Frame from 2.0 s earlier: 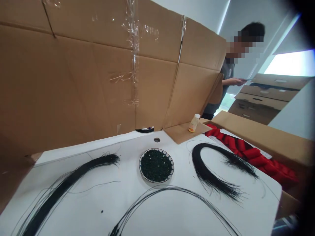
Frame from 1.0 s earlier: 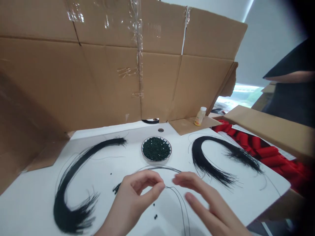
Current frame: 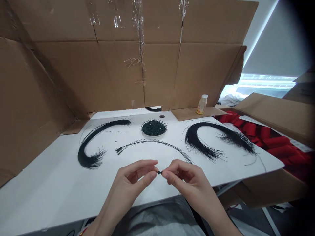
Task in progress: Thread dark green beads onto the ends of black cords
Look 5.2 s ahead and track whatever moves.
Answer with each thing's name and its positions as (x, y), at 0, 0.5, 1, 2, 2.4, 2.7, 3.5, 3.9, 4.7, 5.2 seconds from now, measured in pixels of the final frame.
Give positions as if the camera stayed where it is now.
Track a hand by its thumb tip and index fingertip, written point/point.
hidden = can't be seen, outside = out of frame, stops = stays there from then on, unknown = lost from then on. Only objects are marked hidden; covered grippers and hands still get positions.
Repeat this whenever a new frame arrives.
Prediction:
thin black cord: (173, 177) (174, 182) (182, 180) (183, 184) (173, 188) (168, 193) (165, 192) (162, 195) (148, 195) (136, 202)
dark green bead: (159, 172) hidden hidden hidden (169, 186) (163, 190) (160, 189) (154, 192) (132, 189) (123, 194)
dark green bead: hidden hidden hidden (150, 165) (142, 174) (138, 178) (139, 178) (139, 179) (120, 183) (108, 188)
left hand: (157, 170)/(158, 168) (152, 168)/(151, 179) (148, 167)/(149, 164) (150, 164)/(151, 169) (145, 169)/(147, 179) (140, 172)/(143, 180) (140, 175)/(141, 184) (139, 177)/(139, 185) (120, 178)/(125, 180) (108, 185)/(112, 184)
right hand: (160, 172)/(166, 183) (157, 171)/(162, 177) (165, 157)/(169, 165) (166, 164)/(171, 172) (155, 184)/(159, 194) (152, 189)/(155, 197) (149, 187)/(152, 196) (145, 191)/(147, 200) (131, 190)/(137, 199) (122, 195)/(126, 208)

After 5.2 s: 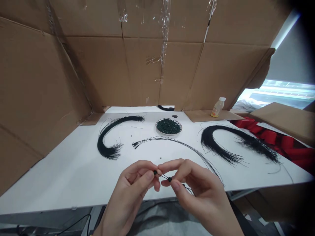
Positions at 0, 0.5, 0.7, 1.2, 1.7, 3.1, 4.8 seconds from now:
thin black cord: (186, 187) (187, 189) (186, 190) (185, 190) (185, 187) (228, 186) (199, 178)
dark green bead: (169, 179) (169, 179) (167, 180) (165, 178) (166, 179) hidden (188, 174)
dark green bead: (155, 172) (156, 171) (156, 171) (159, 172) (162, 176) hidden hidden
left hand: (156, 169)/(156, 169) (157, 166)/(160, 168) (157, 166)/(159, 168) (159, 170)/(160, 167) (163, 174)/(160, 164) (163, 156)/(164, 160) unknown
right hand: (169, 180)/(176, 192) (170, 184)/(175, 194) (170, 184)/(172, 193) (167, 182)/(171, 191) (167, 181)/(173, 192) (214, 174)/(216, 183) (175, 174)/(184, 177)

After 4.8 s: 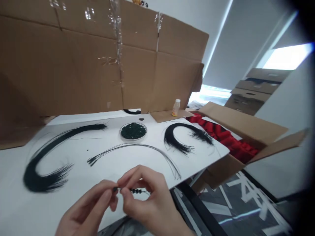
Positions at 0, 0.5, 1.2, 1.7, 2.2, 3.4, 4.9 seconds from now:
thin black cord: (145, 191) (146, 194) (144, 197) (143, 201) (141, 194) (133, 186) (140, 185)
dark green bead: (134, 191) (134, 193) (135, 194) (135, 200) hidden (123, 186) (127, 187)
dark green bead: hidden hidden (119, 194) (116, 196) (122, 198) (116, 187) (121, 189)
right hand: (119, 196)/(129, 196) (118, 203)/(127, 198) (123, 197)/(124, 202) (122, 200)/(124, 206) (120, 199)/(124, 202) (134, 182)/(139, 189) (135, 186)/(138, 191)

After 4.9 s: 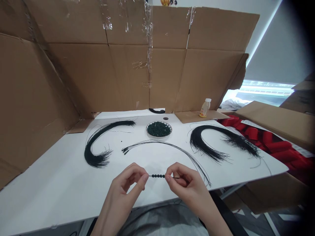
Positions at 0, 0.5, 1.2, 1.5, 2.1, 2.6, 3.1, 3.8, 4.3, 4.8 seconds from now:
thin black cord: (170, 177) (170, 176) (169, 178) (169, 179) (170, 177) (166, 177) (171, 179) (171, 187) (171, 190) (186, 173)
dark green bead: (158, 176) (160, 175) (158, 177) (158, 177) (159, 176) (160, 177) (161, 178) (162, 185) hidden hidden
dark green bead: (156, 176) (157, 175) (155, 176) (155, 176) (156, 177) (158, 177) (158, 178) (159, 185) hidden hidden
dark green bead: (153, 176) (155, 175) (153, 176) (153, 176) (154, 177) (155, 177) (156, 178) (156, 185) hidden hidden
left hand: (149, 172)/(145, 185) (147, 173)/(148, 179) (144, 169)/(141, 182) (142, 168)/(141, 183) (143, 171)/(145, 183) (145, 175)/(145, 186) (144, 177)/(144, 187) (145, 184)/(146, 191) (150, 191)/(153, 198) (159, 180)/(160, 172)
right hand: (165, 176)/(167, 182) (165, 174)/(168, 180) (164, 177)/(167, 183) (163, 177)/(166, 183) (163, 174)/(167, 182) (166, 173)/(172, 185) (168, 178)/(170, 185) (160, 190)/(160, 182) (159, 192)/(159, 193) (169, 165)/(169, 171)

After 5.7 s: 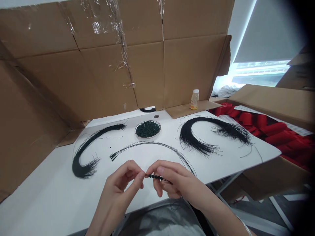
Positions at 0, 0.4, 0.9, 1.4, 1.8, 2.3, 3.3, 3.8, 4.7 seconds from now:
thin black cord: (168, 182) (154, 177) (157, 177) (159, 182) (162, 180) (164, 175) (168, 203) (168, 176) (163, 185)
dark green bead: (156, 176) (149, 177) (151, 178) (151, 182) (150, 184) (150, 181) (151, 190) hidden hidden
dark green bead: (153, 176) (146, 176) (148, 179) (148, 183) (147, 184) (147, 182) (148, 193) hidden hidden
dark green bead: (151, 176) (144, 176) (145, 180) (145, 183) (144, 185) (144, 183) (146, 195) hidden hidden
left hand: (144, 169)/(142, 182) (136, 170)/(135, 185) (139, 179)/(139, 183) (142, 181)/(141, 190) (142, 183)/(140, 193) (140, 183)/(140, 192) (143, 199)/(146, 205) (149, 189)/(153, 194) (149, 197)/(149, 199)
right hand: (154, 167)/(146, 179) (152, 174)/(153, 176) (153, 179)/(163, 179) (155, 188)/(165, 187) (152, 191)/(160, 186) (151, 186)/(157, 182) (155, 188)/(163, 188) (152, 191)/(161, 186) (155, 198)/(158, 196)

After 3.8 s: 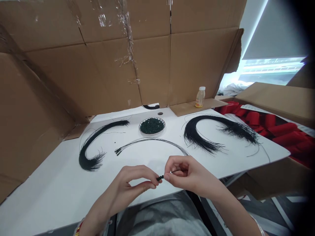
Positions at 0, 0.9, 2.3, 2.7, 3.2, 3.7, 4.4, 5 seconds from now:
thin black cord: (176, 171) (170, 180) (149, 140) (150, 139) (148, 140) (146, 142) hidden hidden
left hand: (156, 182)/(161, 188) (157, 190)/(156, 192) (120, 151)/(118, 149) (121, 153)/(119, 152) (122, 155)/(120, 153) (118, 155)/(118, 152) (101, 158)/(100, 156) (97, 156)/(97, 157)
right hand: (160, 185)/(169, 180) (162, 191)/(165, 190) (174, 148)/(177, 150) (177, 146)/(179, 145) (174, 145)/(173, 141) (173, 143)/(174, 144) (172, 149)/(169, 148) (106, 160)/(107, 156)

